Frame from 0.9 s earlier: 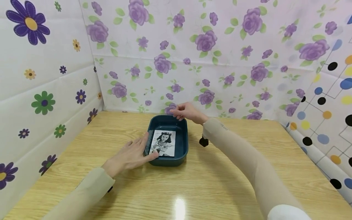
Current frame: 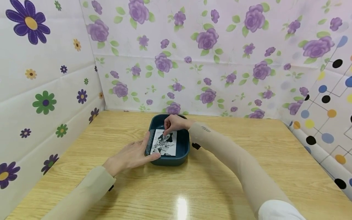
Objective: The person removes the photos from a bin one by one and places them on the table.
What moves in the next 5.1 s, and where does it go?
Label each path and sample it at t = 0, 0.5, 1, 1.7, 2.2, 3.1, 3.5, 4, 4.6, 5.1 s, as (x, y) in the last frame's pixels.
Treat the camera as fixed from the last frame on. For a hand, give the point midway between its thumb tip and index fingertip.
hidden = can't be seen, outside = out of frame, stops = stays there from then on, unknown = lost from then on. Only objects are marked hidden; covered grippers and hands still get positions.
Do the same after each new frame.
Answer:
black-and-white photo of a long-haired woman: (164, 142) (164, 142) (163, 141) (164, 140) (182, 121) (217, 136) stops
right hand: (164, 132) (163, 136) (162, 135) (161, 133) (180, 112) (212, 128) (210, 128) (186, 118) (164, 132) (162, 135)

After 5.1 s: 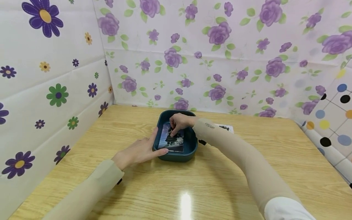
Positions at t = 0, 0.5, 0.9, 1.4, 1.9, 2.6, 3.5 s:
blue photo of a figure in black: (172, 137) (174, 131) (210, 117) (254, 139) (251, 138) stops
right hand: (170, 131) (173, 119) (208, 108) (244, 128) (242, 130) (206, 114) (172, 131)

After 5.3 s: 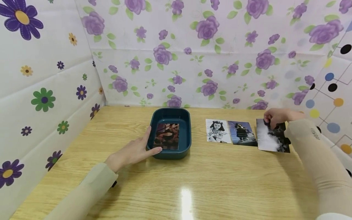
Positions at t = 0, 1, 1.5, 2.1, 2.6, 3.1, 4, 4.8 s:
dark reddish-brown photo: (167, 136) (167, 136) (167, 136) (167, 136) (166, 136) (166, 136) (214, 112) (263, 128)

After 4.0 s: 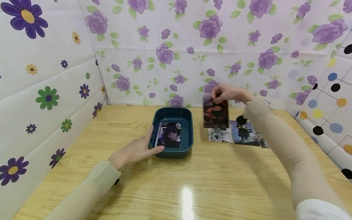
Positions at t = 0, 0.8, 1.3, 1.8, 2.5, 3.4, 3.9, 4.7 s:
dark reddish-brown photo: (216, 112) (265, 128) (291, 136) (294, 137) (298, 139) stops
dark purple portrait photo: (169, 136) (169, 136) (169, 136) (169, 136) (169, 136) (169, 136) (169, 135) (186, 118)

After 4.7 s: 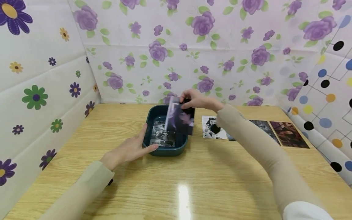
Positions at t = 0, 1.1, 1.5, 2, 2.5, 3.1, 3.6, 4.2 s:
dark purple portrait photo: (180, 116) (222, 158) stops
gray photo of a group scene: (163, 134) (163, 134) (163, 134) (163, 134) (163, 134) (163, 133) (163, 129) (197, 121)
right hand: (180, 107) (214, 146) (206, 138) (170, 120) (164, 126) (164, 128) (162, 120) (195, 110)

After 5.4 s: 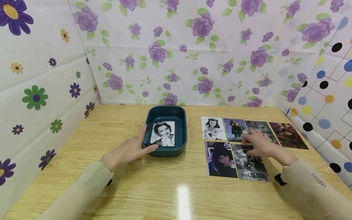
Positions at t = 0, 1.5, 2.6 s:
black-and-white close-up photo of a woman: (163, 133) (162, 133) (234, 125)
right hand: (240, 149) (163, 128) (227, 113)

